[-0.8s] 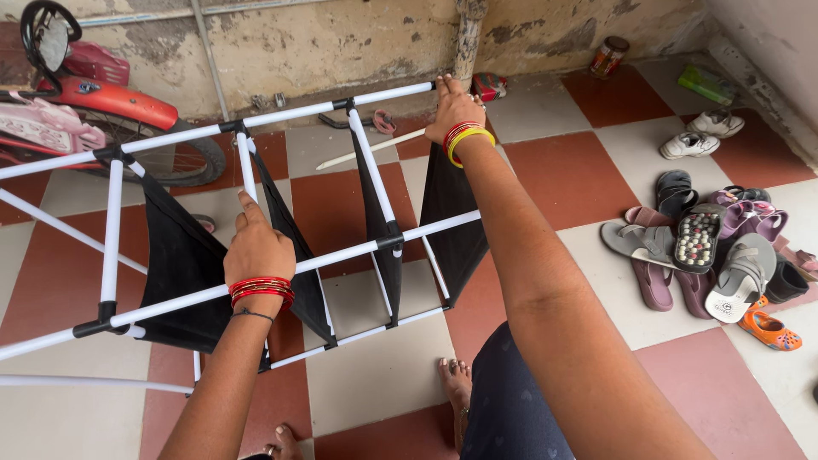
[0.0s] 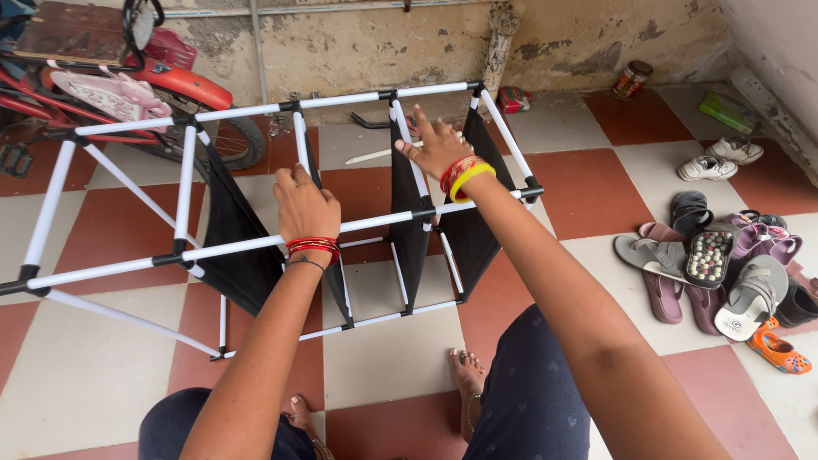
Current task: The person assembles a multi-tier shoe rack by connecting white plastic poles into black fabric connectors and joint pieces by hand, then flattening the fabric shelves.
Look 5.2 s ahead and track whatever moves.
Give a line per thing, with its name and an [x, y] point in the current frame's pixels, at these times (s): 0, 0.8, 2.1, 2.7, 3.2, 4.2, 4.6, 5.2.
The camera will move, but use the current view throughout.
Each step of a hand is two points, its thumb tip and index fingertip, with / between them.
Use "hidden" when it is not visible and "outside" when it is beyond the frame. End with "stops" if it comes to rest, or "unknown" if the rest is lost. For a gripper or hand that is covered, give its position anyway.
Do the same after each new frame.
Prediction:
white and black shoe rack: [300, 224] [301, 229] [307, 167] [341, 149] [365, 158] [393, 162] [386, 158] [361, 136]
left hand: [319, 191]/[292, 167] [175, 233]/[174, 245] [282, 31]/[252, 31] [385, 117]/[361, 57] [297, 209]/[297, 171] [326, 189]/[332, 164] [326, 189]/[329, 164] [314, 168]/[313, 141]
right hand: [399, 146]/[420, 106] [387, 200]/[396, 197] [442, 168]/[443, 176] [510, 183]/[505, 183] [512, 184]/[549, 161] [494, 197]/[543, 206] [408, 198]/[425, 158] [404, 201]/[400, 131]

